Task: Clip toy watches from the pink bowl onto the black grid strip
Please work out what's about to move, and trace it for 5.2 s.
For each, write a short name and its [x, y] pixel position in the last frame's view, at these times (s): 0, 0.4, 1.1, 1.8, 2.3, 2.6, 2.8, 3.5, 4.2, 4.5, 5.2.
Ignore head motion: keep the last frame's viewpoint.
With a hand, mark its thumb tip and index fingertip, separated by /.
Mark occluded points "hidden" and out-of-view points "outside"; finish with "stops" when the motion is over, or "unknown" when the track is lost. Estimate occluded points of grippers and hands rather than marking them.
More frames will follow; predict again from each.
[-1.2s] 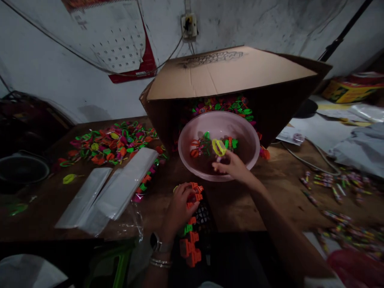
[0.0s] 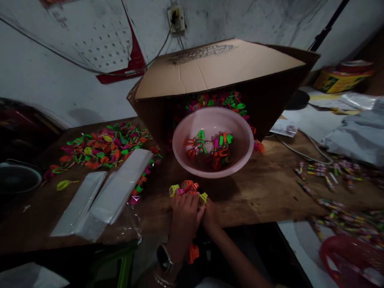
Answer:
pink toy watch: hidden hidden hidden hidden [207, 138] [225, 160] [211, 213] [197, 205] stops
left hand: [200, 206]/[201, 195] [197, 208]/[201, 198] [195, 208]/[200, 202] [194, 204]/[196, 197] [189, 205]/[195, 199] [188, 207]/[195, 199] [166, 204]/[174, 196] [142, 220]/[147, 199] [193, 210]/[195, 201] stops
right hand: [197, 204]/[194, 203] [197, 205]/[193, 206] [195, 205]/[193, 206] [205, 192]/[199, 190] [206, 141]/[206, 142] [210, 170]/[209, 166] [200, 216]/[202, 211] [194, 213]/[189, 209] [208, 149]/[204, 152] [209, 149]/[206, 151] [197, 218]/[197, 217]

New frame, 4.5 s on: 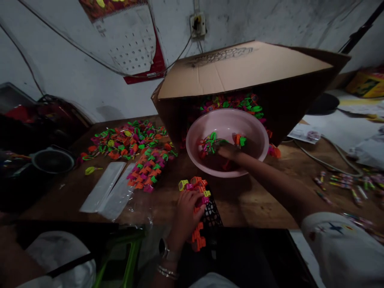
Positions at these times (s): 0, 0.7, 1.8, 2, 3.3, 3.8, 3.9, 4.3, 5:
pink toy watch: hidden [211, 210] [210, 199] stops
green toy watch: hidden hidden hidden [219, 151] [212, 207] [208, 204] stops
pink toy watch: hidden hidden hidden hidden hidden hidden hidden [210, 146] [216, 213]
left hand: [202, 204]/[204, 196] [201, 203]/[204, 194] [205, 209]/[205, 196] [206, 206]/[206, 194] [209, 216]/[211, 204] [205, 210]/[207, 203] stops
right hand: [222, 148]/[218, 151] [205, 213]/[205, 212] [213, 154]/[211, 155] [218, 162]/[219, 161] [208, 217]/[204, 215] [219, 199]/[212, 195] [221, 173]/[216, 171] [207, 152]/[210, 153] [211, 214]/[210, 211]

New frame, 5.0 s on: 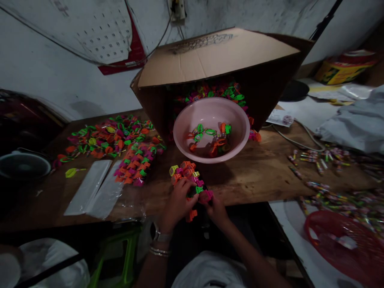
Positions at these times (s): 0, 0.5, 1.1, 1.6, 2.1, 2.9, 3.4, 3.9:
orange toy watch: hidden hidden [215, 143] [208, 211] [200, 209] [196, 204] stops
long stack of clear plastic bags: [0, 174] [0, 174] [0, 174] [0, 174] [0, 174] [0, 174] [0, 174] [113, 231]
left hand: [196, 194]/[197, 188] [195, 192]/[198, 187] [202, 197]/[199, 188] [186, 191]/[191, 190] [194, 202]/[195, 195] [197, 206]/[199, 200] [143, 256]/[146, 224] [120, 220]/[120, 209]
right hand: [201, 199]/[200, 196] [207, 174]/[202, 176] [204, 151]/[203, 148] [199, 213]/[199, 209] [198, 210]/[195, 208] [203, 141]/[200, 141] [207, 140]/[204, 140] [207, 218]/[209, 212]

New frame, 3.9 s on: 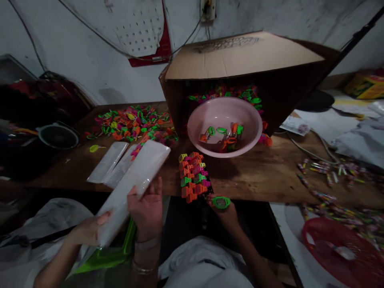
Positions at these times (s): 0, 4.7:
green toy watch: [221, 202] [203, 197]
long stack of clear plastic bags: [132, 192] [289, 142]
right hand: [208, 203]/[210, 200] [214, 190]/[217, 189]

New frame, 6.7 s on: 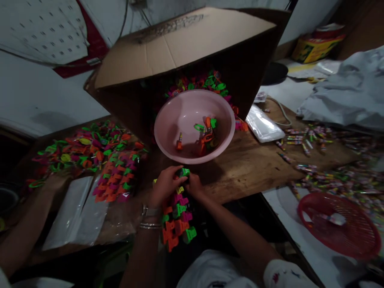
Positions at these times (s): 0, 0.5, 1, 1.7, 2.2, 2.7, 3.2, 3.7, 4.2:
orange toy watch: [179, 145] [179, 145] [174, 140] [193, 177] [190, 177] stops
pink toy watch: hidden hidden hidden hidden hidden [184, 147] [213, 158] [203, 183] [193, 185]
left hand: [185, 177]/[184, 166] [185, 175]/[183, 167] [185, 175]/[184, 166] [183, 175]/[184, 167] [191, 182]/[188, 168] [165, 185]/[166, 175] [172, 185]/[175, 178] [174, 184]/[178, 177] [171, 185]/[174, 180]
right hand: [182, 180]/[180, 177] [189, 169]/[183, 168] [178, 135]/[177, 134] [188, 183]/[187, 181] [194, 165]/[190, 165] [179, 136]/[178, 123] [208, 160]/[210, 149] [194, 194]/[195, 189] [184, 190]/[187, 189]

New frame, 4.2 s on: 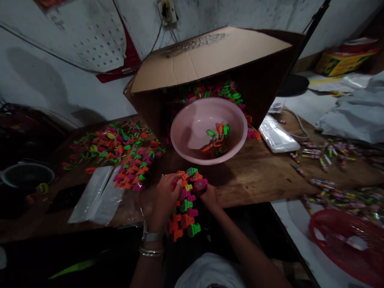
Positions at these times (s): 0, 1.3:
pink toy watch: [200, 185] [204, 192]
left hand: [181, 180]/[185, 177] [195, 186]/[197, 178]

